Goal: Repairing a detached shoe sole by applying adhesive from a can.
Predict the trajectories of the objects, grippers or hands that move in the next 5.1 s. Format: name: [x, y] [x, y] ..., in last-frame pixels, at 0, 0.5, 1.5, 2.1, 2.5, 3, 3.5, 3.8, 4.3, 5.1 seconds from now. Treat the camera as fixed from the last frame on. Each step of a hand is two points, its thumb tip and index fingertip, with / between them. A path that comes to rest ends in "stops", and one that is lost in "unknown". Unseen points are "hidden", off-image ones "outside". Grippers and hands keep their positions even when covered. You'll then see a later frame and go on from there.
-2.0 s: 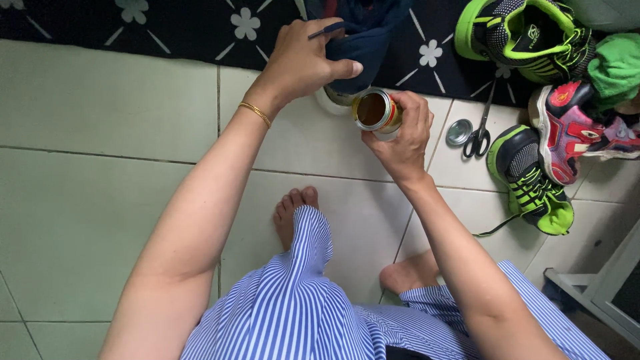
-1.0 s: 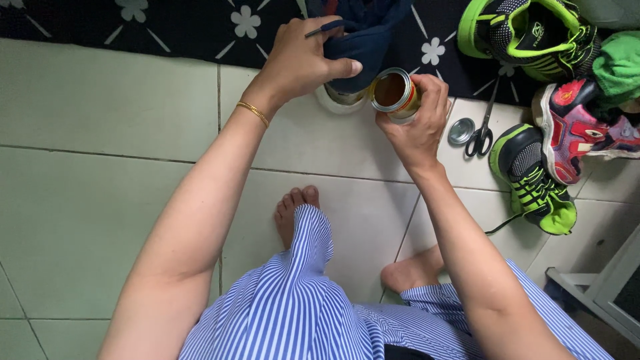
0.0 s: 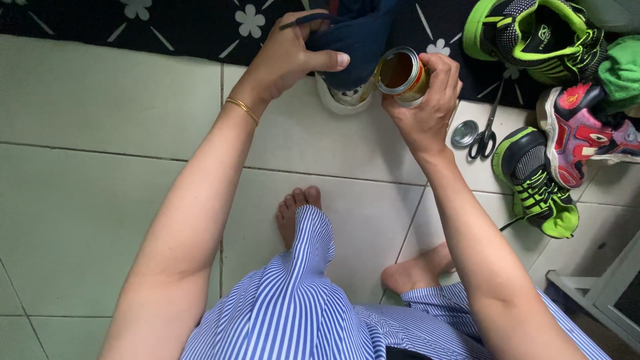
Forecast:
navy blue sneaker with white sole: [355, 34] [349, 33] [339, 33] [336, 30] [334, 28] [334, 29] [338, 33] [341, 34] [352, 34] [407, 41]
open yellow adhesive can: [403, 75] [402, 67] [404, 46] [405, 29] [406, 19] [407, 21] [405, 73] [398, 98] [395, 100] [427, 120]
left hand: [345, 63]/[333, 14] [334, 41]/outside [313, 29]/outside [308, 23]/outside [306, 19]/outside [306, 18]/outside [312, 21]/outside [321, 23]/outside [337, 31]/outside [370, 64]/[388, 37]
right hand: [388, 91]/[422, 57] [389, 83]/[422, 52] [398, 71]/[423, 28] [399, 57]/[423, 11] [397, 48]/outside [398, 49]/[426, 2] [390, 91]/[421, 56] [386, 114]/[411, 78] [385, 115]/[410, 80] [401, 129]/[445, 105]

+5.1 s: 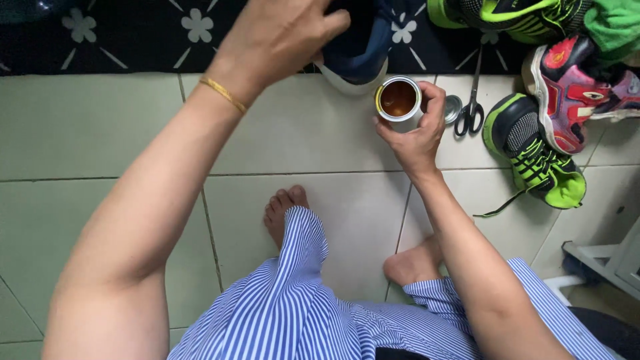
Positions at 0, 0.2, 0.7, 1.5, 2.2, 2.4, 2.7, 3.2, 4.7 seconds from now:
navy blue sneaker with white sole: [355, 25] [369, 19] [349, 19] [321, 18] stops
open yellow adhesive can: [400, 104] [405, 104] [437, 67] [465, 29] [462, 21] [459, 22] stops
left hand: [324, 54]/[332, 24] [335, 46]/[335, 13] unknown
right hand: [375, 117]/[416, 86] [379, 118]/[422, 86] [410, 85]/[457, 58] [451, 58]/[488, 17] [448, 54]/[487, 11] [446, 56]/[485, 11] [443, 53]/[482, 10] [439, 56]/[479, 13] [439, 57]/[478, 16]

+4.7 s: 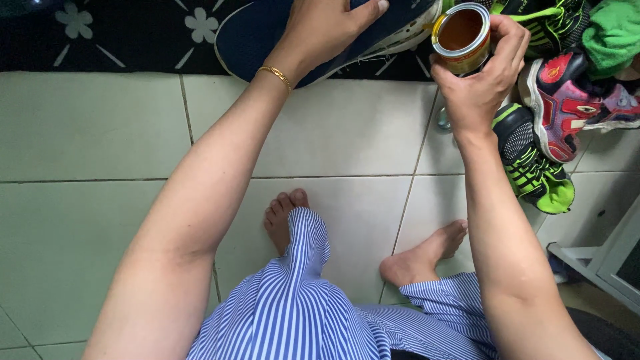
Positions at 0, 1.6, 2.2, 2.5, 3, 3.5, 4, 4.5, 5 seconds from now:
open yellow adhesive can: [462, 38] [414, 53] [395, 61] [384, 64] [366, 71] [351, 77] [342, 83] [384, 70] [412, 57]
left hand: [381, 4]/[362, 9] outside outside outside outside/[328, 1] [321, 3]/outside [324, 3]/[318, 4] outside/[312, 7] outside/[322, 10]
right hand: [444, 68]/[485, 31] [397, 77]/[436, 37] [382, 80]/[414, 45] [371, 83]/[401, 44] [355, 89]/[384, 49] [341, 95]/[367, 54] [327, 102]/[359, 64] [355, 89]/[404, 57] [379, 75]/[433, 51]

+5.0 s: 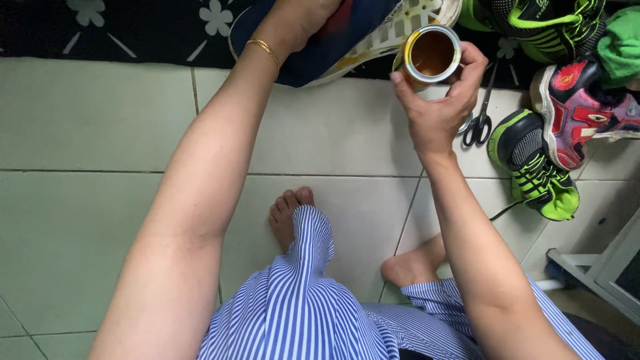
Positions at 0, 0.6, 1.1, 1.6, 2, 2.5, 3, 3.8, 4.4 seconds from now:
navy blue sneaker with white sole: [342, 25] [341, 24] [340, 24] [340, 28] [339, 31] [340, 33] [340, 34] [349, 38] [344, 32]
open yellow adhesive can: [428, 57] [461, 50] [479, 41] [475, 43] [472, 54] [469, 73] [500, 52] [516, 82] [485, 95]
left hand: outside/[335, 6] outside outside [380, 10]/outside [379, 23]/[352, 19] [379, 24]/[347, 20] [385, 35]/[354, 30] [392, 79]/[397, 59] [388, 89]/[403, 66]
right hand: [393, 74]/[450, 52] [428, 71]/[483, 46] [446, 66]/[503, 39] [444, 64]/[497, 41] [447, 74]/[494, 47] [447, 90]/[491, 66] [467, 74]/[520, 50] [479, 101]/[538, 79] [452, 108]/[503, 92]

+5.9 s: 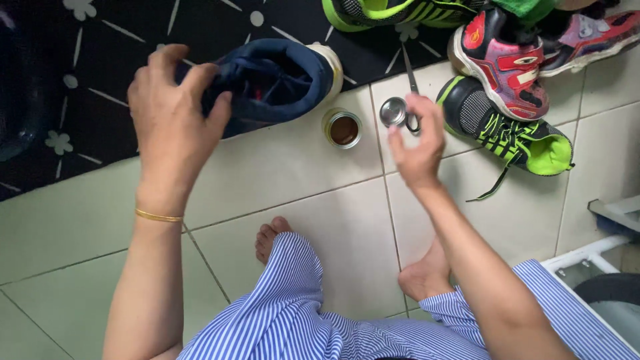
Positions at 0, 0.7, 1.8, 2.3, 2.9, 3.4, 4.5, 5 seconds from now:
navy blue sneaker with white sole: [240, 90] [245, 91] [176, 64] [191, 186] [250, 128] [251, 130] [265, 129] [261, 131]
left hand: [223, 98]/[209, 71] [221, 137]/[195, 69] [173, 180]/[153, 145] [140, 353]/[109, 197] [182, 246]/[175, 156] [181, 245]/[201, 124] [237, 214]/[209, 117] [247, 162]/[225, 103]
right hand: [394, 127]/[409, 99] [326, 42]/[322, 38] [264, 66]/[287, 56] [314, 208]/[293, 187] [345, 175]/[367, 163] [351, 192]/[357, 189] [352, 229]/[335, 189] [362, 268]/[338, 198]

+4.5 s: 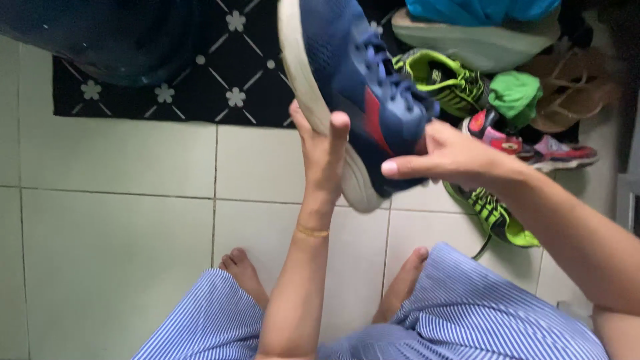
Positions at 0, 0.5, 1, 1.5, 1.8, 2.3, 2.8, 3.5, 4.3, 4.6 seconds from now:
navy blue sneaker with white sole: [358, 92] [355, 93] [341, 92] [337, 94] [341, 106] [363, 79] [368, 101] [382, 101] [346, 94] [368, 109]
left hand: [333, 121]/[314, 88] [335, 112]/[322, 88] [329, 117]/[309, 89] [325, 108]/[308, 82] [312, 97]/[321, 79] [275, 135]/[327, 91] [303, 144]/[317, 95] [317, 184]/[312, 92] [296, 124]/[337, 117] [318, 121]/[332, 82]
right hand: [388, 175]/[377, 160] [394, 190]/[387, 148] [382, 152]/[368, 119] [378, 148]/[375, 87] [388, 181]/[379, 125] [398, 112]/[405, 97] [391, 156]/[375, 121] [409, 196]/[387, 148] [419, 167]/[382, 139] [410, 187]/[380, 156]

